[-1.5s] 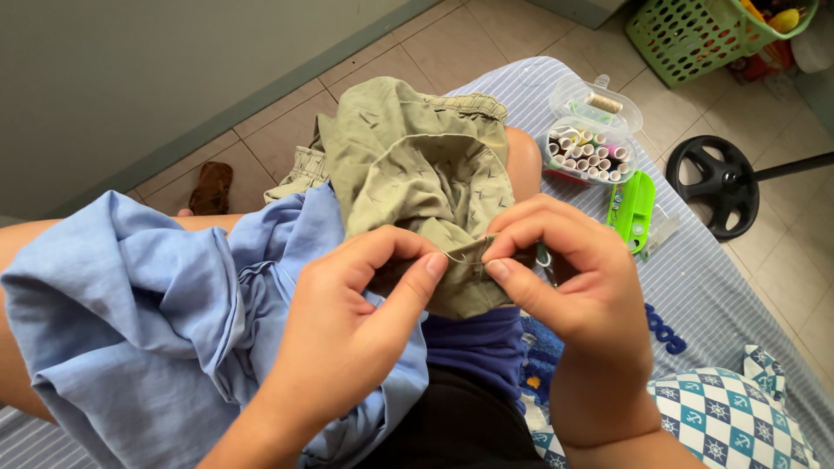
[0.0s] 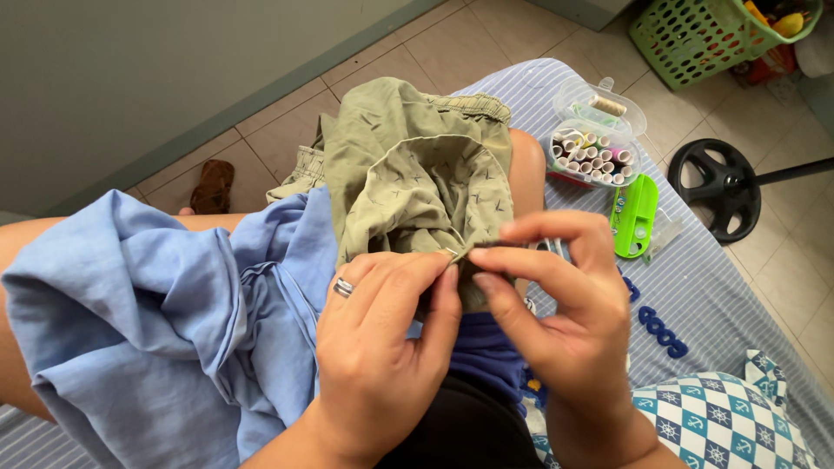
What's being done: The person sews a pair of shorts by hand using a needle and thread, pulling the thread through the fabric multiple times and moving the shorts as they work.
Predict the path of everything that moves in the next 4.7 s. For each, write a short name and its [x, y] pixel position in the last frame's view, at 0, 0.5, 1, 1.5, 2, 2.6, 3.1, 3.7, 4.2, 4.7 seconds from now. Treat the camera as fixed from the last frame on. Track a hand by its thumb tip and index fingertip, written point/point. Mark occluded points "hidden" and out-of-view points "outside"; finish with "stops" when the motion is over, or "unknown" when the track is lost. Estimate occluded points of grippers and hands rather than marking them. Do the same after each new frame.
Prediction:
sewing needle with thread: [460, 255] [479, 261] [471, 217] [543, 105] [578, 71] [448, 220] [448, 249] [451, 267] [454, 256] [599, 239]
left hand: [449, 271]/[441, 261] [462, 279]/[456, 261] [453, 284]/[447, 269] [431, 285]/[427, 277] [430, 284]/[433, 285] [430, 280]/[434, 278] [432, 279]/[437, 275] [438, 271]/[437, 270] [437, 265]/[440, 266] [437, 251]/[432, 247]
right hand: [483, 277]/[489, 254] [491, 260]/[510, 237] [487, 231]/[483, 227] [556, 110]/[544, 122] [591, 75]/[572, 73] [456, 226]/[454, 226] [454, 236]/[448, 235] [451, 251]/[455, 253] [473, 264]/[469, 242] [641, 259]/[611, 260]

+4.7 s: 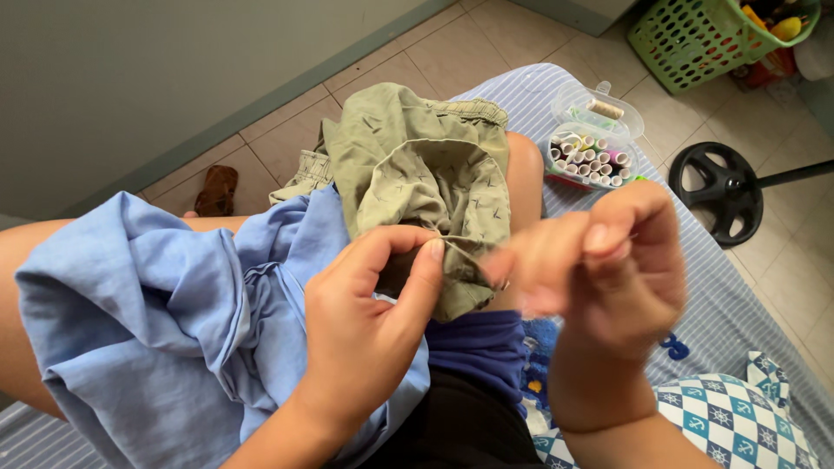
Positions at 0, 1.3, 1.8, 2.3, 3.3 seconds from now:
sewing needle with thread: [593, 236] [466, 265] [460, 259] [473, 265] [496, 241]
left hand: [434, 250]/[429, 246] [442, 267]/[427, 250] [445, 271]/[437, 252] [447, 266]/[441, 251] [475, 307]/[479, 285]
right hand: [633, 254]/[604, 256] [481, 276]/[486, 269] [475, 266]/[477, 256] [481, 287]/[500, 258] [503, 253]/[501, 256]

